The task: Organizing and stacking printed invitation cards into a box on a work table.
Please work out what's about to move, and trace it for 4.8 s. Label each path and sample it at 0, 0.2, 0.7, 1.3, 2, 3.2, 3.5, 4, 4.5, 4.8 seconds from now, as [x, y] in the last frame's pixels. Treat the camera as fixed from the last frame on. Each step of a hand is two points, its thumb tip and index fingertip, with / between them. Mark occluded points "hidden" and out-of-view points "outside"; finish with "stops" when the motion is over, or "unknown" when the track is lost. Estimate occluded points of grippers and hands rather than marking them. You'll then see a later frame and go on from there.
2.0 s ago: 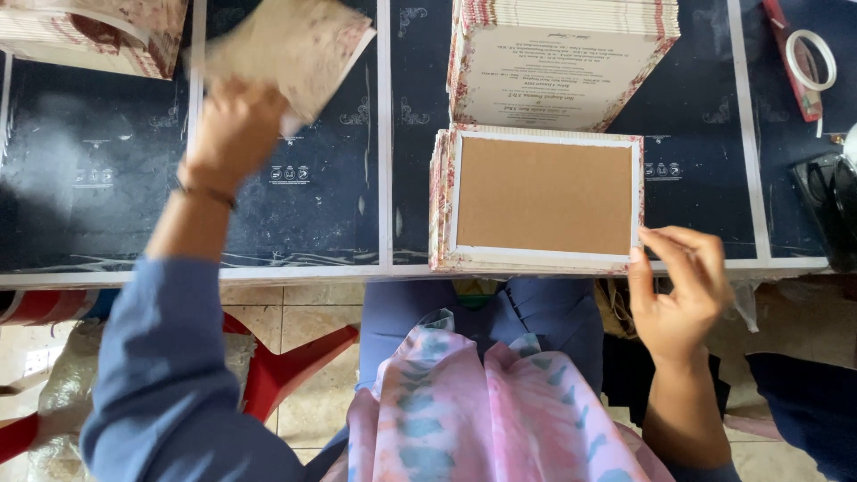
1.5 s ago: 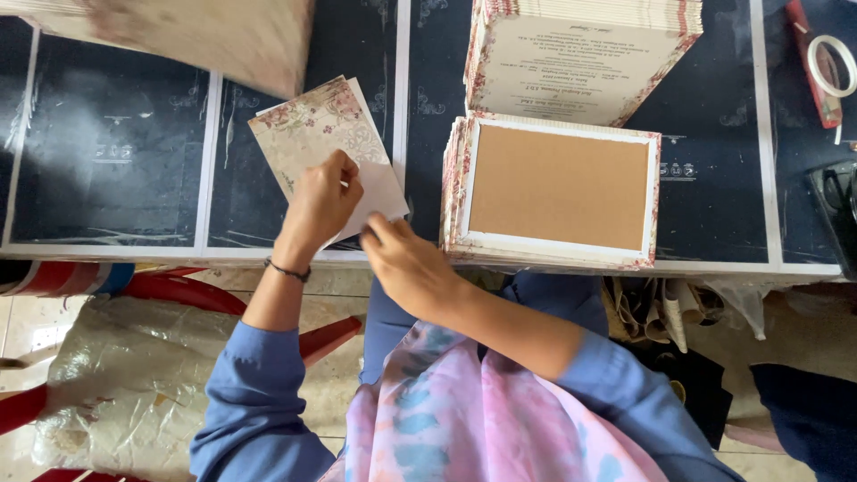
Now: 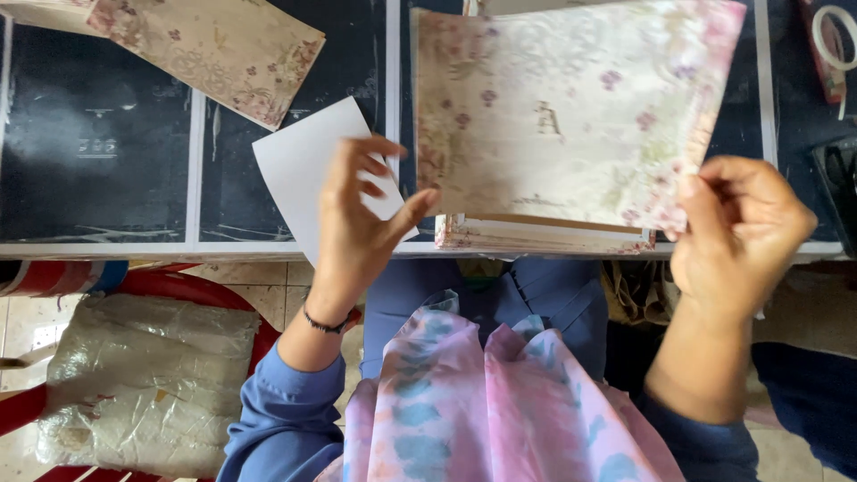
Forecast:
floral monogram sheet: [562, 118] [581, 148] [576, 168] [560, 169] [558, 171] [556, 170] [552, 173] [551, 176] [551, 176] hidden
floral monogram sheet with white back: [319, 174] [319, 174] [319, 174] [319, 174] [319, 174] [319, 174] [319, 174] [319, 174] [340, 185] [336, 188]
brown-backed invitation board: hidden hidden hidden hidden hidden hidden hidden hidden [579, 96] [547, 170]
left hand: [436, 192]/[399, 156] [452, 195]/[440, 195] [461, 210]/[452, 204] [462, 211]/[449, 206] [465, 211]/[461, 172] [478, 150]/[478, 109] [470, 156]/[476, 113] [315, 183]/[324, 166] [321, 266]/[313, 244] [305, 267]/[319, 232]
right hand: [687, 172]/[698, 175] [693, 203]/[699, 199] [673, 215]/[679, 214] [652, 213]/[662, 208] [642, 214]/[648, 209] [609, 181]/[643, 114] [602, 169]/[638, 106] [602, 42]/[621, 2] [634, 124]/[629, 118] [553, 257]/[560, 228]

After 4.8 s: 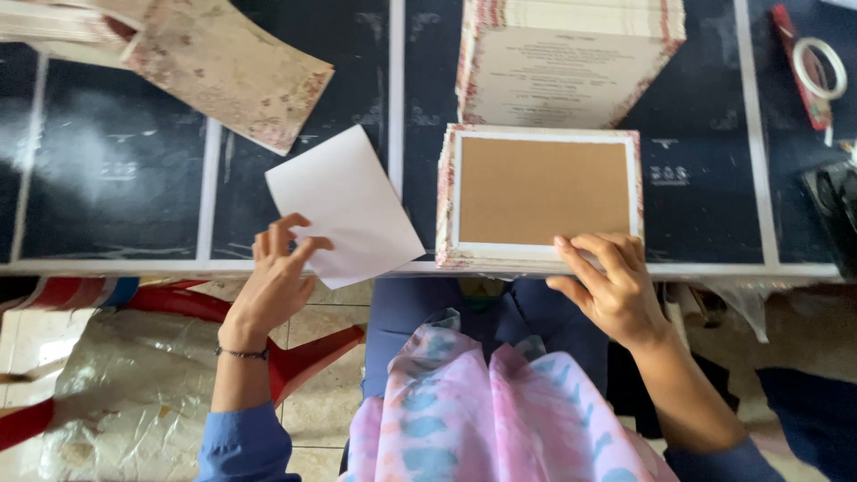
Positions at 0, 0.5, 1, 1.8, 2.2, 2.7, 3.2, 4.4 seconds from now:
floral monogram sheet with white back: [344, 206] [338, 200] [433, 186] [571, 180] [561, 189] [552, 188] stops
left hand: [313, 282]/[327, 248] [302, 242]/[288, 238] [403, 102]/[365, 108] [460, 221]/[447, 226] [457, 221]/[449, 225] [459, 222]/[446, 222] [457, 221]/[446, 222] [460, 189]/[460, 153]
right hand: [552, 274]/[558, 246] [593, 238]/[587, 228] [588, 149]/[621, 103] [664, 242]/[682, 245] [651, 250]/[666, 251] [629, 246]/[650, 238] [625, 245]/[645, 240] [629, 253]/[637, 231]

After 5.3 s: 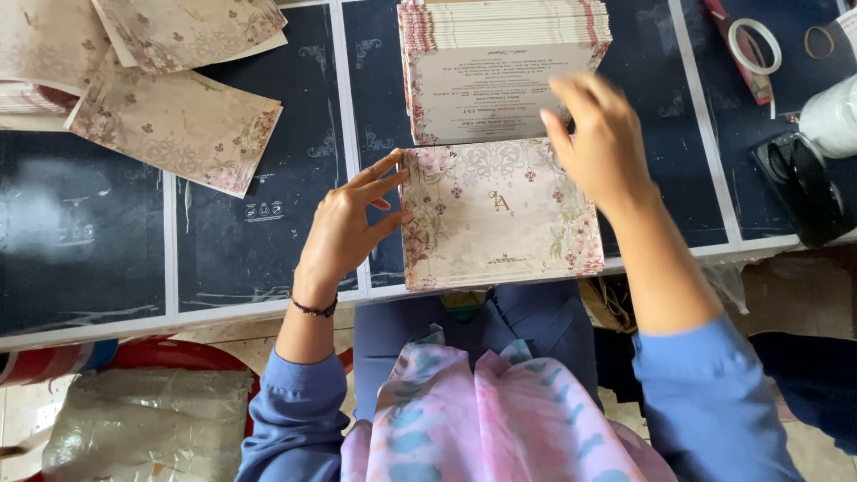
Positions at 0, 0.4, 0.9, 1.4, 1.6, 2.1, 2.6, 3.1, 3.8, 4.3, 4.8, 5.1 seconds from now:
floral monogram sheet with white back: [499, 209] [472, 228] [472, 228] hidden hidden hidden hidden hidden hidden hidden hidden hidden
floral monogram sheet: [181, 125] [181, 125] [194, 119] [196, 114] [193, 114] [268, 209] [108, 160] [227, 221] [528, 189] [523, 194] [515, 197] [510, 197]
floral monogram sheet with white back: hidden hidden hidden hidden hidden [328, 251] [265, 222] [265, 231] stops
brown-backed invitation board: hidden [492, 92] [502, 184] [483, 207] [483, 207] [483, 207] [483, 207] [483, 207] hidden hidden hidden hidden
left hand: [408, 215]/[408, 171] [407, 217]/[405, 174] [243, 173]/[228, 169] [250, 161]/[239, 169] [231, 159]/[241, 165] [302, 273]/[297, 273] outside outside/[55, 253] [388, 240]/[371, 196] [421, 240]/[411, 238] [424, 245]/[413, 236] [423, 244]/[408, 242]
right hand: [546, 110]/[550, 79] [518, 80]/[533, 52] [550, 212]/[549, 219] [524, 249]/[519, 239] [503, 250]/[495, 240] [325, 299]/[306, 298] [327, 283]/[329, 284] [375, 223]/[381, 197] [628, 234]/[638, 223] [623, 234]/[631, 222] [615, 234]/[627, 222] [595, 228]/[616, 213]

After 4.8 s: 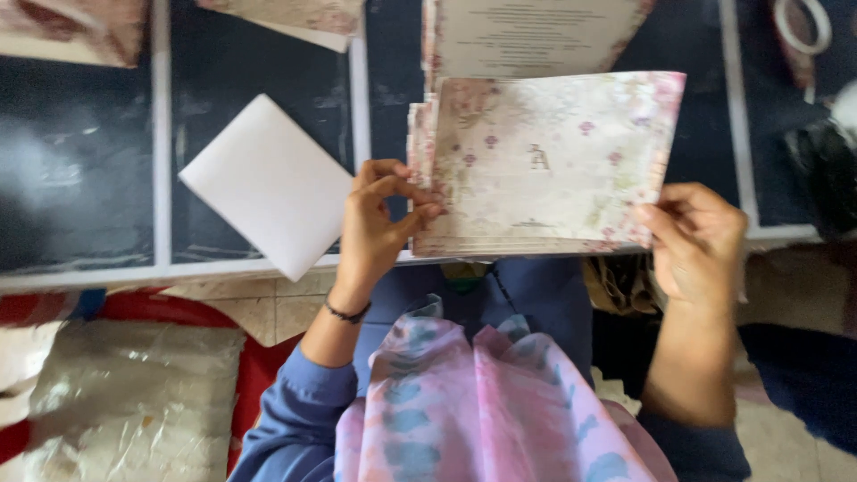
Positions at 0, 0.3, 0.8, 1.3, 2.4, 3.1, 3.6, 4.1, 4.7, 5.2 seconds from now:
floral monogram sheet: [546, 161] [569, 156] [561, 158] [551, 159] [535, 164] [520, 171] [467, 205] [467, 205] hidden hidden
floral monogram sheet with white back: [268, 185] [268, 185] [268, 185] [268, 185] [268, 185] [268, 185] [268, 185] [275, 183] [292, 149] [360, 117]
brown-backed invitation board: hidden hidden hidden hidden [531, 44] [531, 44] [517, 45] [531, 128] [518, 186] [518, 186]
left hand: [440, 207]/[430, 197] [439, 207]/[423, 203] [437, 208]/[418, 202] [435, 202]/[427, 164] [437, 116]/[440, 93] [421, 125]/[427, 104] [294, 285]/[263, 235] [279, 271]/[276, 254] [176, 51]/[139, 92] [207, 42]/[192, 87]
right hand: [641, 210]/[655, 199] [621, 203]/[645, 188] [613, 207]/[639, 198] [614, 208]/[625, 200] [605, 160]/[611, 111] [585, 139]/[597, 122] [557, 26]/outside [583, 162]/[571, 151] [551, 211]/[554, 185] [531, 217]/[532, 202]

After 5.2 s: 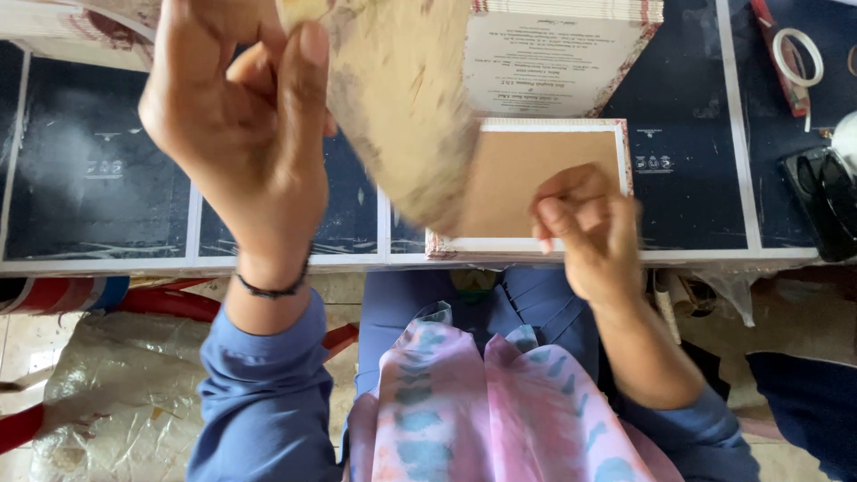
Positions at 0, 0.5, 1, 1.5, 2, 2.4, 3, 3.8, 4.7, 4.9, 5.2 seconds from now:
floral monogram sheet with white back: [399, 107] [464, 126] [546, 145] [554, 176] [549, 180] [532, 182] stops
left hand: [306, 25]/[283, 63] [373, 142]/[356, 164] [388, 200]/[406, 177] [446, 228]/[440, 227] [448, 233]/[438, 229] [448, 229]/[429, 213] [450, 233]/[437, 209] [440, 180]/[439, 144] [439, 183]/[440, 145] [438, 184]/[433, 142] [434, 175]/[423, 149]
right hand: [543, 208]/[545, 197] [546, 201]/[548, 196] [640, 211]/[656, 195] [646, 224]/[655, 217] [637, 225]/[646, 214] [623, 221]/[646, 201] [617, 219]/[632, 213] [617, 228]/[625, 209] [600, 88]/[601, 64] [577, 49]/[585, 23] [562, 57]/[578, 48]

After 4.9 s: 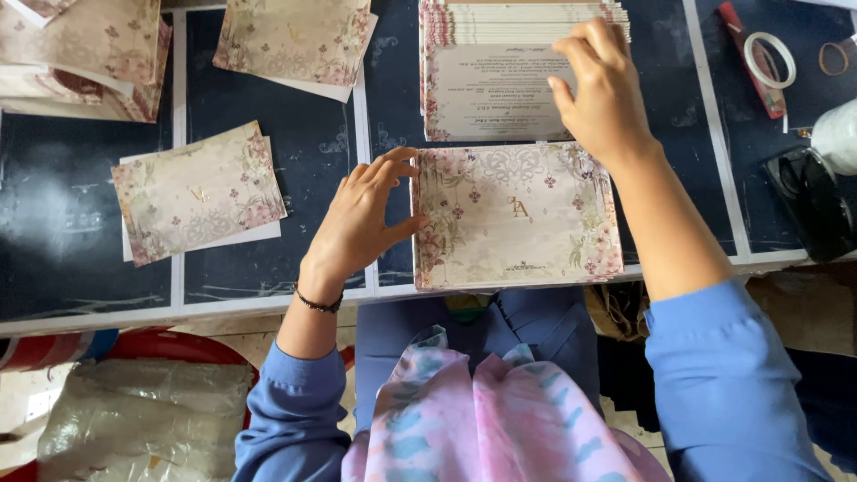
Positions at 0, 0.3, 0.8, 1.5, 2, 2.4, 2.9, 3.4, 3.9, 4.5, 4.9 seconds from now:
floral monogram sheet: [295, 37] [295, 37] [291, 38] [304, 79] [302, 171] [301, 160] [314, 174] [314, 186] [313, 219] [524, 226] [522, 220]
floral monogram sheet with white back: hidden hidden [285, 82] [376, 103] [247, 192] [241, 184] [333, 239] [322, 196] stops
brown-backed invitation board: [509, 91] [519, 94] [522, 207] [523, 209] [523, 209] [523, 209] [523, 209] [523, 209] [523, 209] hidden hidden
left hand: [423, 220]/[414, 179] [418, 212]/[406, 184] [375, 77]/[356, 70] [312, 128]/[316, 133] [305, 246]/[316, 231] [335, 230]/[340, 225] [269, 202]/[276, 190] unknown
right hand: [550, 76]/[556, 52] [537, 84]/[552, 74] [532, 296]/[545, 262] [544, 264]/[543, 251] [514, 276]/[511, 258] [376, 324]/[369, 305] [338, 276]/[335, 263] [344, 265]/[337, 244] [453, 257]/[471, 242] [640, 268]/[652, 260] [629, 263]/[645, 257]

